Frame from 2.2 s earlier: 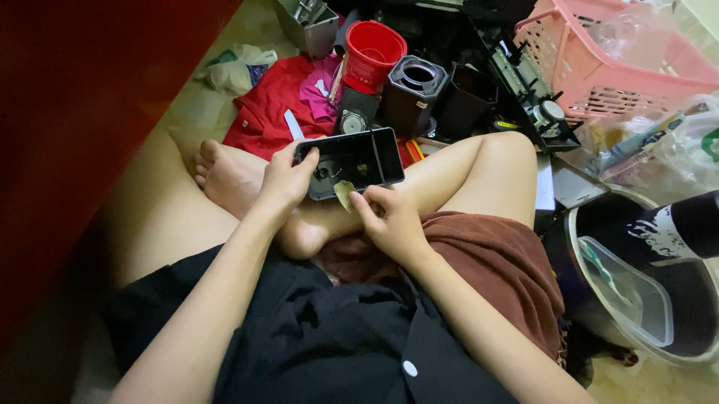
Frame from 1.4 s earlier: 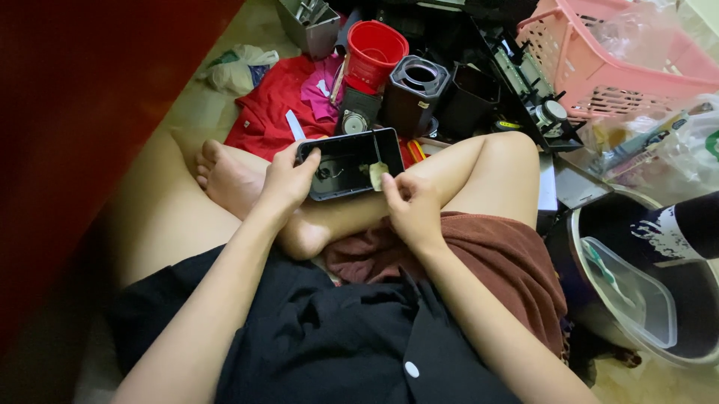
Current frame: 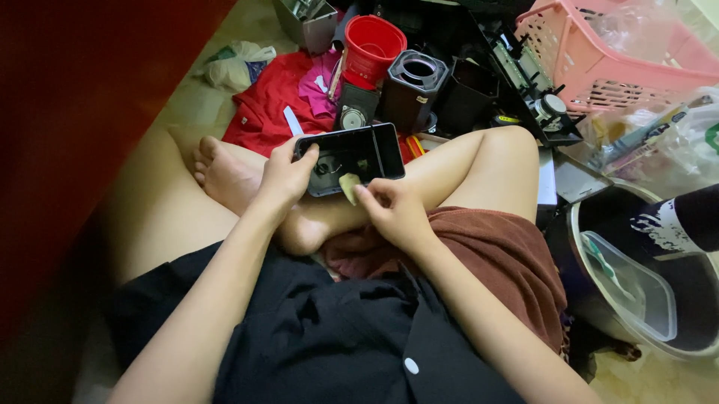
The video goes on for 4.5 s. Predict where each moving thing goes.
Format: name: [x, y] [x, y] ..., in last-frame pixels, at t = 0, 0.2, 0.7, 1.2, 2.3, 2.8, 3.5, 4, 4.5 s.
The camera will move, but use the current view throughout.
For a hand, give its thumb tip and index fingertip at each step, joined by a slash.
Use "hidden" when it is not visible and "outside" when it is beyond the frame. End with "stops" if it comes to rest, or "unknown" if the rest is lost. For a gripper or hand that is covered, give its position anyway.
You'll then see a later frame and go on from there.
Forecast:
small yellowish sandpaper scrap: [349, 186] [358, 179] [344, 189] [344, 190] [359, 179] [364, 180] [370, 175] [345, 200] [346, 199]
left hand: [319, 147]/[320, 143] [318, 148]/[319, 144] [318, 147]/[319, 143] [319, 146]/[319, 143] [319, 147]/[319, 142] [320, 148]/[320, 142] [328, 151]/[329, 138] [305, 160]/[304, 142] [242, 148]/[196, 127]
right hand: [357, 192]/[365, 208] [365, 185]/[371, 203] [352, 195]/[360, 210] [351, 195]/[359, 211] [366, 186]/[372, 205] [368, 186]/[374, 206] [377, 182]/[379, 199] [353, 202]/[364, 216] [354, 201]/[365, 215]

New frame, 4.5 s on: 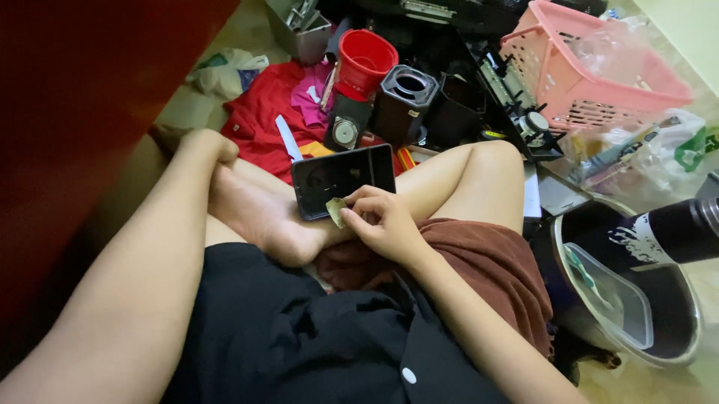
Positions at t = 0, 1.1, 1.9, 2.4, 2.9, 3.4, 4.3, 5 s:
black plastic box housing: [343, 181] [345, 177] [357, 185] stops
small yellowish sandpaper scrap: [336, 210] [339, 206] [336, 209] [341, 202] [363, 190] [350, 187] [335, 204] [340, 198]
left hand: [229, 155]/[182, 131] [268, 147]/[246, 143] [352, 164]/[346, 175] [354, 164]/[346, 174] [356, 163]/[349, 171] [359, 163]/[349, 171] [354, 166]/[344, 173] [351, 164]/[343, 174]
right hand: [344, 212]/[354, 226] [348, 209]/[357, 222] [343, 222]/[350, 232] [351, 210]/[355, 226] [368, 195]/[372, 213] [353, 193]/[359, 217] [341, 207]/[352, 226] [343, 204]/[355, 223]

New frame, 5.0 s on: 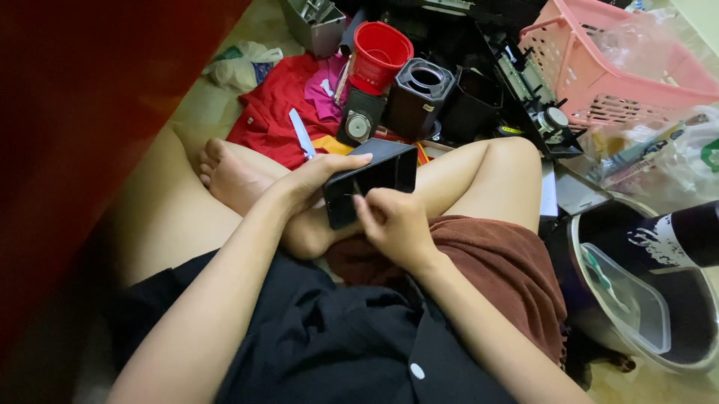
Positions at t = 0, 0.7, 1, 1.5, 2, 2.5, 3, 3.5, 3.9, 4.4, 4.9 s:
right hand: [359, 199]/[371, 217] [358, 197]/[368, 213] [357, 196]/[370, 212] [353, 202]/[364, 215] [348, 209]/[361, 222] [352, 206]/[359, 219] [367, 191]/[374, 208] [367, 191]/[374, 209] [367, 192]/[374, 209] [354, 202]/[361, 214] [347, 208]/[354, 219]

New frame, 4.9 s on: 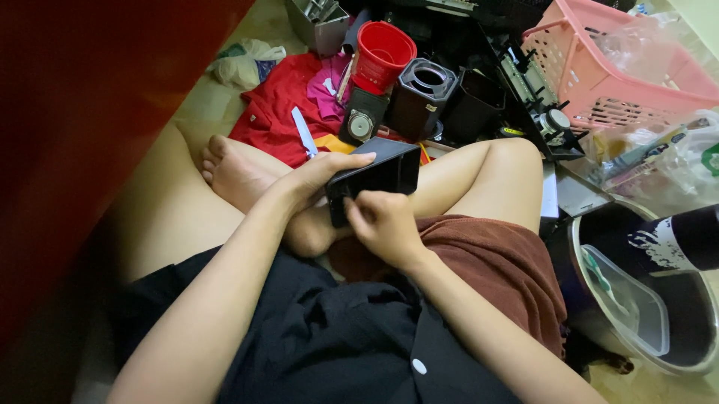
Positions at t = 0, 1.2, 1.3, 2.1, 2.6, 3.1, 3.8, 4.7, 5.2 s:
small yellowish sandpaper scrap: [347, 199] hidden hidden hidden hidden hidden [387, 187] [388, 188] [365, 199]
right hand: [349, 207]/[356, 217] [373, 199]/[381, 214] [357, 209]/[370, 221] [372, 205]/[384, 219] [373, 207]/[385, 221] [371, 204]/[382, 218] [384, 200]/[394, 214] [386, 198]/[393, 212] [366, 209]/[373, 220]

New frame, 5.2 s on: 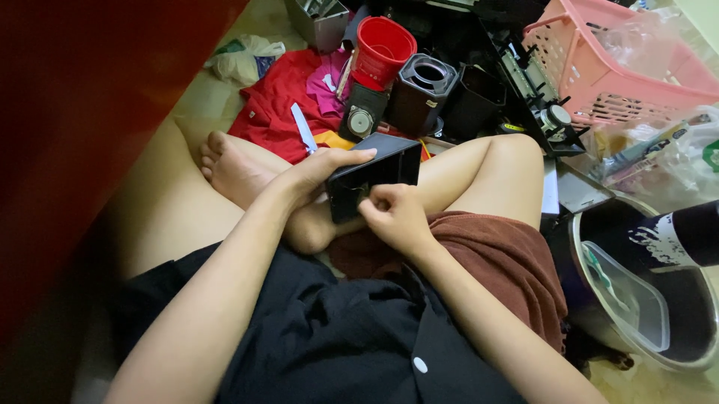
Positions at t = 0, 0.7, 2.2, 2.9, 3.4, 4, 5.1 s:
small yellowish sandpaper scrap: [365, 195] [364, 199] [381, 192] [378, 192] [373, 192] [366, 198] [375, 194]
right hand: [366, 206]/[373, 217] [364, 210]/[376, 223] [383, 191]/[391, 202] [381, 193]/[392, 207] [371, 195]/[386, 211] [368, 203]/[379, 214] [377, 202]/[387, 213]

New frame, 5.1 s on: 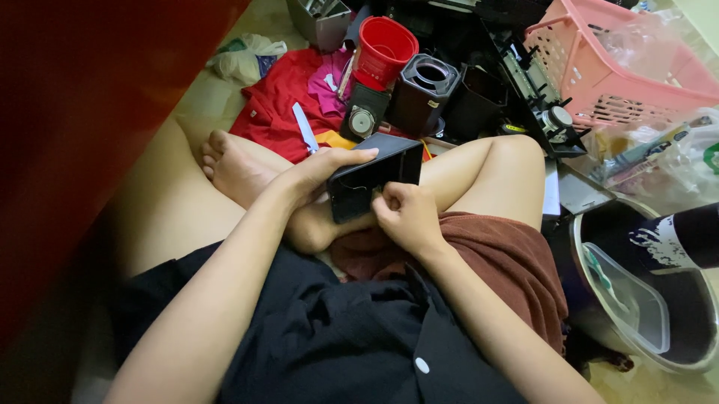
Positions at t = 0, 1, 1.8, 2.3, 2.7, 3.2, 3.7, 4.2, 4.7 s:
black plastic box housing: [374, 175] [395, 157] [364, 109] [343, 76] [350, 113] [358, 132] [369, 142] [373, 151] [358, 159]
small yellowish sandpaper scrap: [377, 193] [408, 160] [424, 129] [433, 126] [420, 118] hidden hidden hidden hidden
left hand: [376, 152]/[364, 162] [360, 133]/[378, 129] unknown
right hand: [379, 201]/[389, 213] [414, 159]/[424, 172] [434, 123]/[436, 131] [443, 121]/[442, 130] [428, 118]/[429, 124] [391, 151]/[398, 151] [407, 153]/[422, 166] [395, 165]/[399, 172] [392, 159]/[400, 181]

